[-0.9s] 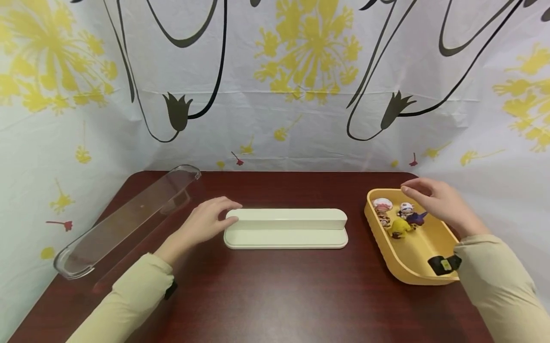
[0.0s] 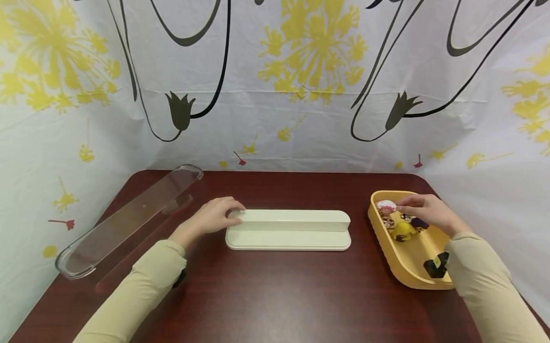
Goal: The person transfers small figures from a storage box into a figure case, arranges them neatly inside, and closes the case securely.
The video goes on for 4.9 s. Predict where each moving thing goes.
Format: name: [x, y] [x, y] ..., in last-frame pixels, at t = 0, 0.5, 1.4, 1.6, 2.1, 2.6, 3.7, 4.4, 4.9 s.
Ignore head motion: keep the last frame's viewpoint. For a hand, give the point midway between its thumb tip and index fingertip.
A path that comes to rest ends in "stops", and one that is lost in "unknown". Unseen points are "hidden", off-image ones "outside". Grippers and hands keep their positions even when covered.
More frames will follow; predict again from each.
yellow hooded figure: [404, 230] [404, 230] [402, 230] [401, 230] [401, 230] [400, 231] [409, 220] [393, 206] [367, 202]
right hand: [403, 206] [404, 213] [406, 222] [406, 225] [404, 230] [402, 231] [409, 215] [392, 203] [368, 200]

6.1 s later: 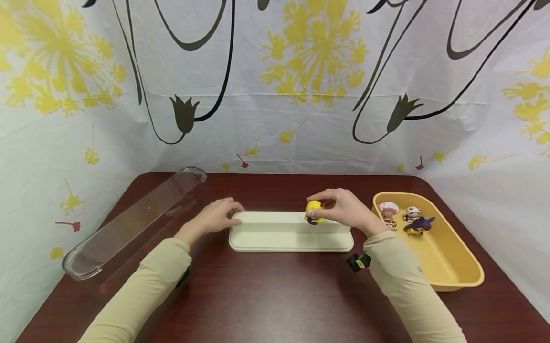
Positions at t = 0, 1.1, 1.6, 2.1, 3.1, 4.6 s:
yellow hooded figure: [314, 212] [278, 223] [269, 229] [262, 231] [253, 235] [253, 233]
right hand: [313, 208] [276, 221] [266, 226] [260, 228] [252, 232] [254, 231]

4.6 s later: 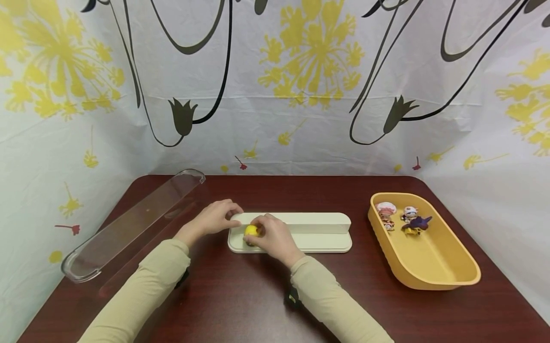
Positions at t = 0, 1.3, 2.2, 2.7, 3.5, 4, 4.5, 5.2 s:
right hand: [253, 232] [286, 209] [356, 171] [391, 175] [398, 203] [395, 212] [392, 220] [390, 224]

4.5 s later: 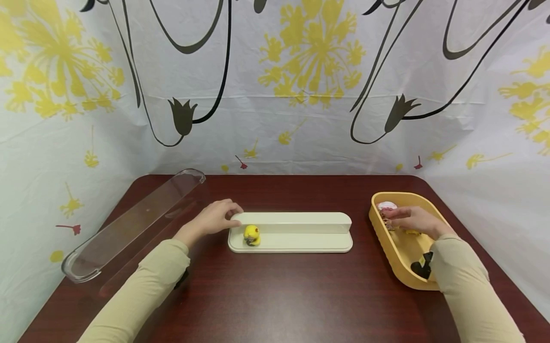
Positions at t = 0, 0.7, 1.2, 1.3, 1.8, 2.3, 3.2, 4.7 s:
small white figure with red and orange headwear: [389, 226] [389, 224] [389, 225] [389, 225] [390, 224] [389, 218] [381, 206] [326, 209]
right hand: [393, 220] [391, 224] [392, 223] [392, 224] [393, 221] [396, 214] [385, 200] [330, 207]

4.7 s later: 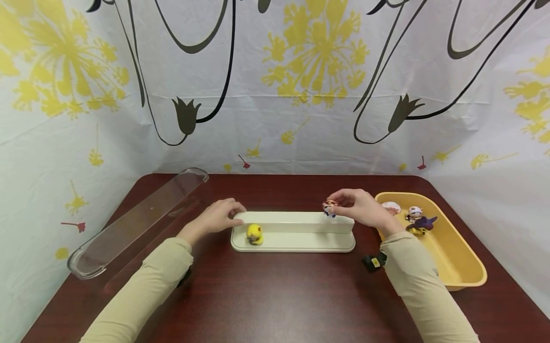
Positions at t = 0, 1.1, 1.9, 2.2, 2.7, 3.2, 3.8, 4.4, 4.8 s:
small white figure with red and orange headwear: [329, 209] [290, 226] [277, 235] stops
right hand: [333, 206] [294, 226] [281, 235] [279, 236] [278, 234] [277, 233] [281, 232] [300, 214] [328, 192]

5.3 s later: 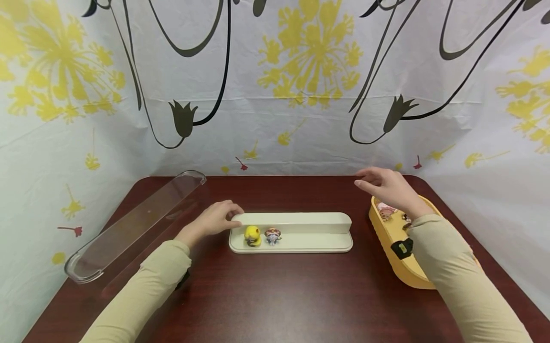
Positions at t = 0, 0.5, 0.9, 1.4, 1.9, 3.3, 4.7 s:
right hand: [360, 180] [386, 180] [403, 182] [419, 191] [425, 201] [424, 214] [417, 213]

